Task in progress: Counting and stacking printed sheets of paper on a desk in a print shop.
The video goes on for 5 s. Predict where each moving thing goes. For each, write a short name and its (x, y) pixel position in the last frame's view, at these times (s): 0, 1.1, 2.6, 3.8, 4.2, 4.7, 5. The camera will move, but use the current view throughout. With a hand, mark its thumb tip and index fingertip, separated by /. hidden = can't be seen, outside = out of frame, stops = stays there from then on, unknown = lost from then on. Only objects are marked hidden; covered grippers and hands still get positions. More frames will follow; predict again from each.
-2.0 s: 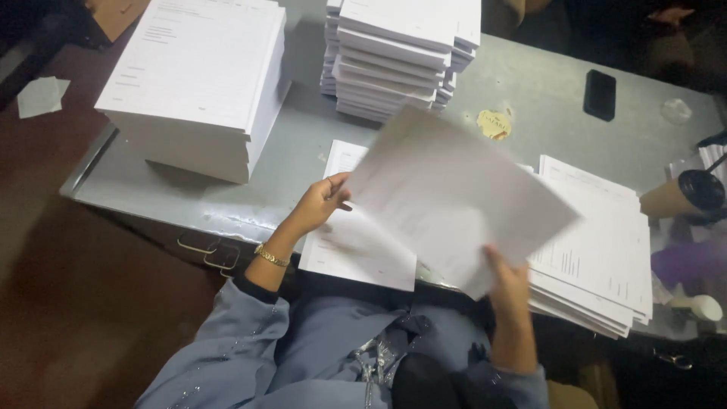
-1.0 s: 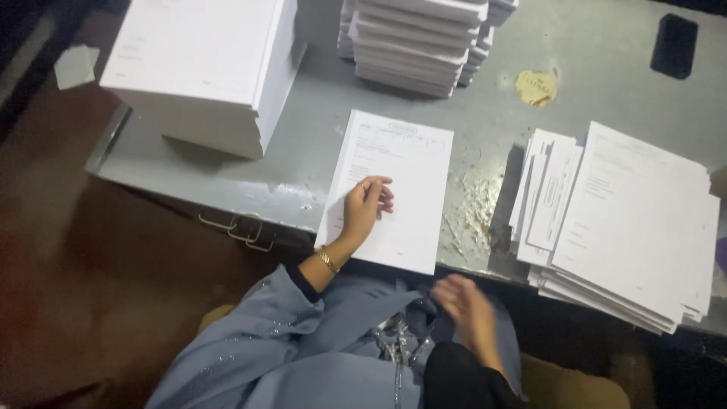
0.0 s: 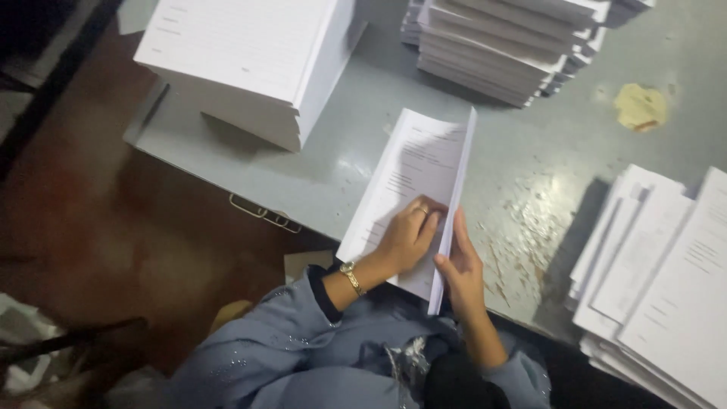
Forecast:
bundle of printed white sheets: (423, 199) (432, 181) stops
left hand: (440, 208)/(443, 216) (433, 205)/(449, 181) (435, 204)/(450, 183) (447, 211)/(453, 184) (435, 210)/(447, 184) (441, 207)/(449, 179) (440, 213)/(451, 190)
right hand: (433, 250)/(459, 210) (420, 243)/(461, 204) stops

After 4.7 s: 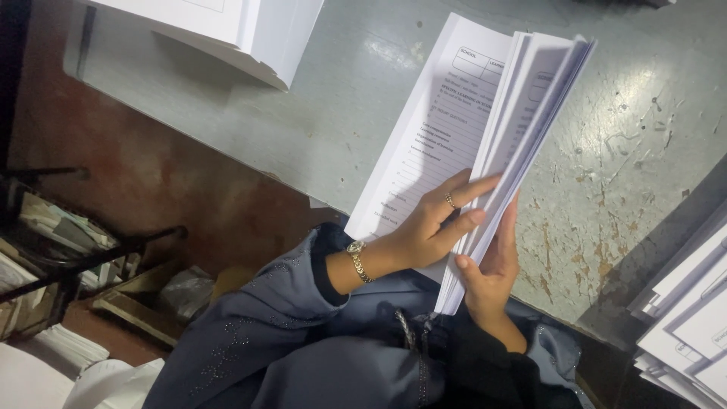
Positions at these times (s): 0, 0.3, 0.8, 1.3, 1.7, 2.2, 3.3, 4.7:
left hand: (485, 213)/(506, 168) (483, 215)/(506, 179) (488, 215)/(506, 172) (496, 219)/(515, 175) (480, 209)/(502, 168) (497, 223)/(510, 180) (488, 219)/(508, 175) (476, 211)/(502, 197)

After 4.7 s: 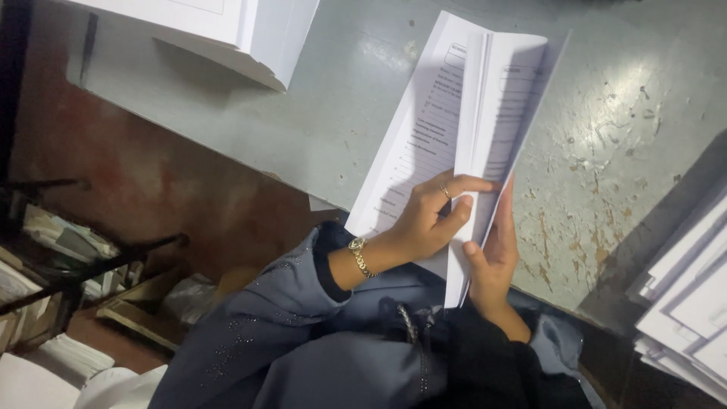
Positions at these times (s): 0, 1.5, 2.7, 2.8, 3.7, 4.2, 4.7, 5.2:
bundle of printed white sheets: (466, 157) (574, 337) (562, 235) (539, 242) (502, 255) (516, 242) (513, 252) (495, 202)
left hand: (471, 201)/(496, 187) (409, 281)/(407, 252) (475, 253)/(459, 162) (467, 236)/(459, 175) (431, 242)/(456, 199) (440, 211)/(443, 163) (446, 226)/(443, 191) (436, 173)/(427, 145)
right hand: (460, 234)/(511, 183) (669, 408)/(698, 405) (528, 338)/(554, 296) (528, 343)/(554, 292) (557, 309)/(583, 275) (567, 300)/(580, 266) (550, 308)/(587, 282) (542, 250)/(574, 232)

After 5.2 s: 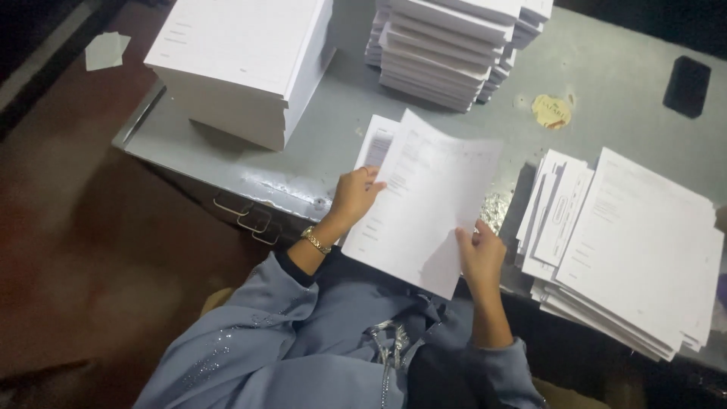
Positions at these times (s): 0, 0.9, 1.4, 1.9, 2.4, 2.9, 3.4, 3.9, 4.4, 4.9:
bundle of printed white sheets: (423, 202) (409, 183) (416, 178) (412, 171) stops
left hand: (385, 184)/(377, 172) (419, 203)/(426, 188) (416, 191)/(424, 187) (407, 188)/(412, 168) (416, 191)/(423, 179) (412, 193)/(420, 178) (406, 190)/(411, 167) (410, 194)/(416, 177) stops
right hand: (456, 229)/(472, 220) (401, 211)/(431, 181) stops

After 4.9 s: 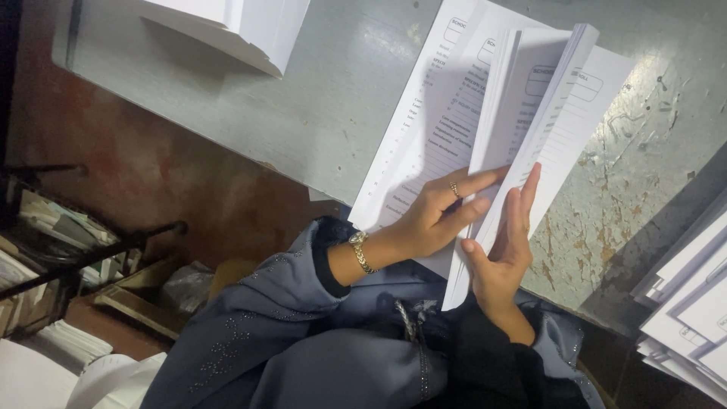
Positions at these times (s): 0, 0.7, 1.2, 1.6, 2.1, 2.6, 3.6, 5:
bundle of printed white sheets: (498, 157) (498, 157) (498, 156) (499, 156) (497, 157) (497, 158) (526, 173) (514, 293)
left hand: (484, 203)/(506, 172) (489, 201)/(510, 169) (489, 206)/(510, 170) (489, 201)/(510, 166) (492, 206)/(513, 170) (489, 200)/(515, 165) (483, 197)/(476, 120) (418, 159)/(406, 132)
right hand: (458, 235)/(519, 184) (459, 234)/(520, 183) (460, 235)/(519, 183) (460, 235)/(520, 183) (459, 235)/(519, 183) (458, 235)/(517, 183) (486, 303)/(535, 241) outside/(675, 389)

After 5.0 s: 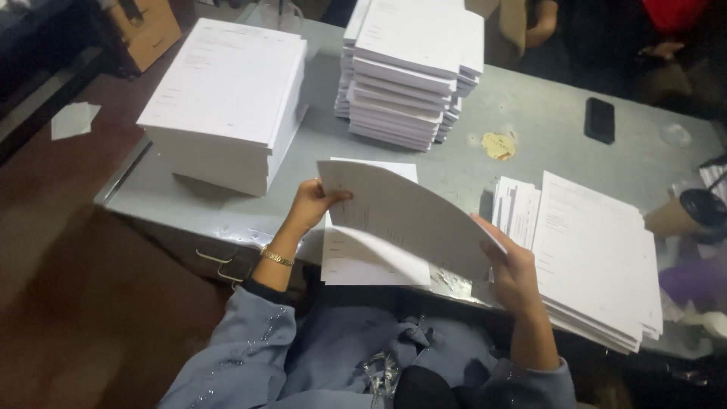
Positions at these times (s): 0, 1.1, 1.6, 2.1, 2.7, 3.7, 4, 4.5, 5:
bundle of printed white sheets: (411, 216) (562, 216) (575, 220) stops
thin bundle of printed white sheets: (373, 244) (373, 244) (373, 244) (373, 244) (373, 244) (373, 244) (373, 244) (391, 215) (484, 216)
thin bundle of printed white sheets: (225, 80) (225, 80) (225, 80) (225, 80) (233, 73) (236, 73) (235, 72) (233, 71) (380, 229)
left hand: (357, 194)/(348, 190) (397, 239)/(413, 223) (287, 170)/(287, 150) (249, 144)/(246, 131) (242, 131)/(237, 132) (244, 139)/(245, 136) (238, 128)/(249, 118) (205, 107)/(225, 103) (365, 283)/(378, 271)
right hand: (485, 242)/(473, 221) (608, 252)/(616, 257) unknown

